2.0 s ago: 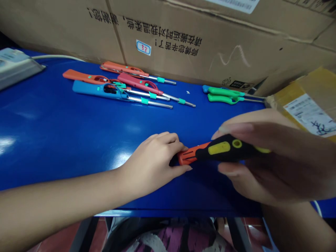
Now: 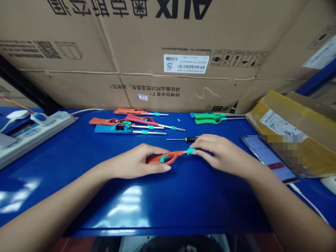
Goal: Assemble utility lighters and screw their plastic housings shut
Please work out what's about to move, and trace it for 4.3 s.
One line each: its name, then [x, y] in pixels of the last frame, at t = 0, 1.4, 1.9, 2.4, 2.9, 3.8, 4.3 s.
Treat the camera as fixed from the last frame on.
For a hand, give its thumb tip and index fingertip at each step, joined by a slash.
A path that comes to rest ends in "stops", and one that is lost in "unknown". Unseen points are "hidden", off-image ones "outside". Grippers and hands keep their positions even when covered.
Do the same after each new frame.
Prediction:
orange utility lighter: [170, 157] [166, 160] [169, 164] [177, 143] [213, 124] [218, 125] [216, 126]
left hand: [172, 171]/[171, 166] [172, 156]/[175, 168] [172, 150]/[172, 181] [177, 155]/[181, 140] [211, 129]/[214, 122] [209, 126]/[206, 120] [162, 121]/[157, 124]
right hand: [194, 153]/[188, 153] [192, 151]/[190, 146] [183, 166]/[177, 156] [187, 160]/[177, 153] [181, 165]/[180, 169] [184, 163]/[182, 167] [186, 163]/[186, 166]

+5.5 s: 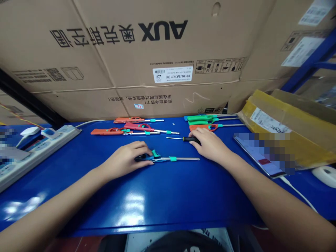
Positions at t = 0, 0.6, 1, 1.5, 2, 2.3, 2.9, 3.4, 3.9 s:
blue housing cover half: [144, 158] [167, 156] [159, 163] [159, 164] [168, 151] [175, 145] stops
blue housing base half: [149, 161] [171, 175] [171, 175] [171, 175] [171, 175] [171, 175] [167, 175] [176, 172] [176, 172]
green plastic trigger: [155, 153] [184, 168] [183, 162] [184, 157] [186, 150] [189, 151] hidden hidden [189, 151]
clear fuel tank: hidden [162, 177] [162, 177] [162, 177] [162, 177] [162, 177] [164, 176] [164, 161] [166, 156]
metal nozzle tube with wired igniter: [181, 159] [187, 166] [191, 172] [191, 172] [191, 172] [191, 172] [195, 165] [186, 162] [199, 162]
green nozzle collar: [173, 159] hidden hidden hidden [201, 169] [201, 169] hidden hidden [202, 163]
left hand: [152, 163]/[152, 157] [175, 150]/[178, 147] [148, 174]/[158, 157] [141, 171]/[158, 160] [160, 161]/[164, 157] [162, 169]/[164, 164] [164, 178]/[161, 176] [163, 164]/[164, 161] [165, 173]/[167, 163]
right hand: [192, 141]/[189, 139] [183, 166]/[184, 162] [184, 165]/[185, 166] [184, 152]/[182, 152] [188, 154]/[187, 152] [189, 153]/[187, 152] [178, 169]/[179, 171] [182, 161]/[183, 163] [204, 167]/[207, 164]

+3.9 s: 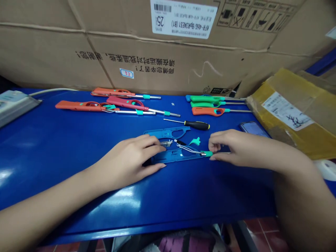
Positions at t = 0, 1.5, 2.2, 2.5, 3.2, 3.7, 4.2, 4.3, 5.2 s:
green plastic trigger: [195, 141] [195, 141] [195, 141] [195, 141] [195, 141] [195, 141] [193, 142] [192, 141] [170, 143]
metal nozzle tube with wired igniter: [208, 154] [181, 144] [189, 142] [193, 143] [192, 143] [191, 147] [189, 148] stops
green nozzle collar: [208, 154] [193, 146] [206, 140] [216, 140] [217, 140] hidden hidden hidden hidden
left hand: [163, 165]/[165, 152] [184, 150]/[183, 142] [182, 148]/[180, 146] [182, 149]/[180, 148] [181, 150]/[179, 150] [184, 153]/[182, 151] [159, 155]/[157, 151] [153, 146]/[152, 145] [175, 144]/[175, 140]
right hand: [211, 159]/[214, 155] [193, 150]/[192, 147] [206, 144]/[199, 137] [217, 145]/[212, 142] [218, 145]/[215, 146] [204, 151]/[202, 148] [200, 139]/[196, 139] [196, 141]/[192, 139] [175, 153]/[173, 143]

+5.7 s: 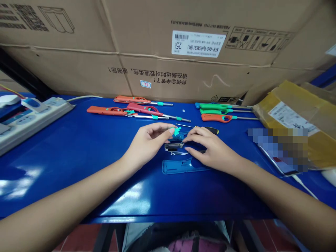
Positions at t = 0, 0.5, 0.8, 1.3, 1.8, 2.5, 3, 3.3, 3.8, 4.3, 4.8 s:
green plastic trigger: [177, 131] [172, 130] [176, 138] [171, 134] [188, 146] [203, 151] [211, 138] [217, 133] [220, 133] [218, 135] [213, 136]
metal nozzle tube with wired igniter: [192, 153] [186, 154] [188, 154] [196, 152] [210, 162] [218, 159] [219, 158] [221, 158] stops
green nozzle collar: hidden [226, 152] [230, 152] [238, 152] [245, 152] [251, 149] hidden hidden hidden hidden hidden
left hand: [180, 130]/[176, 128] [176, 130]/[174, 126] [180, 135]/[179, 131] [180, 137]/[177, 130] [191, 154]/[191, 144] [197, 167]/[196, 148] [188, 168]/[191, 164] [191, 168]/[193, 163] [190, 167]/[197, 164] [191, 167]/[197, 164] [191, 167]/[199, 165]
right hand: [188, 148]/[183, 145] [173, 153]/[174, 152] [177, 144]/[180, 136] [186, 151]/[188, 154] [199, 169]/[200, 172] [195, 161]/[199, 153] [208, 139]/[204, 135] [211, 137]/[207, 127] [212, 138]/[214, 134] [209, 137]/[208, 130] [209, 136]/[208, 133]

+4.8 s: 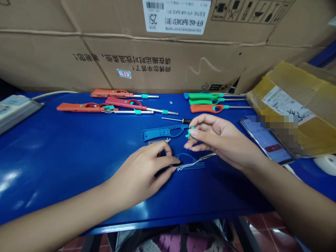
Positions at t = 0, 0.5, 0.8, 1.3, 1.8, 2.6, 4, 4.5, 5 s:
blue housing base half: [183, 165] [183, 165] [183, 165] [183, 165] [183, 165] [183, 165] [183, 165] [169, 161] [167, 162]
green plastic trigger: [190, 132] [189, 133] [188, 138] [194, 149] [204, 151] [205, 151] [178, 151] [178, 149] [173, 154]
metal nozzle tube with wired igniter: [207, 156] [207, 156] [206, 160] [207, 153] [210, 153] [211, 154] [198, 153] [198, 153] [194, 154]
left hand: [172, 167]/[183, 164] [174, 167]/[180, 163] [176, 164]/[180, 162] [172, 156]/[175, 154] [170, 151]/[172, 149] [169, 152]/[172, 149] [171, 155]/[175, 149] [169, 165]/[177, 148] [168, 169]/[173, 152]
right hand: [188, 132]/[190, 128] [188, 138]/[185, 128] [186, 146]/[184, 136] [194, 153]/[192, 151] [204, 156]/[199, 156] [205, 155]/[198, 155] [175, 160]/[172, 151] [176, 155]/[176, 148] [173, 158]/[173, 154]

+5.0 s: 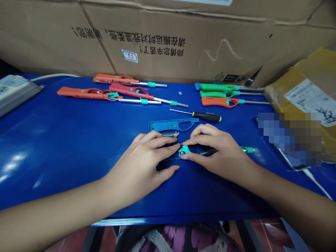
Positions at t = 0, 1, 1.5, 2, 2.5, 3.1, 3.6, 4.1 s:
blue housing base half: [174, 157] [178, 154] [177, 157] [181, 155] stops
metal nozzle tube with wired igniter: [209, 152] [202, 152] [203, 151] [205, 154] [206, 153] [208, 150] stops
left hand: [177, 165]/[183, 147] [175, 158]/[182, 148] [178, 161]/[185, 146] [182, 154]/[188, 144] stops
right hand: [183, 154]/[183, 150] [196, 151]/[194, 157] [196, 155]/[196, 156] [203, 155]/[201, 160] [204, 154]/[203, 157] [203, 151]/[201, 156] [204, 152]/[203, 155] [207, 158]/[208, 158]

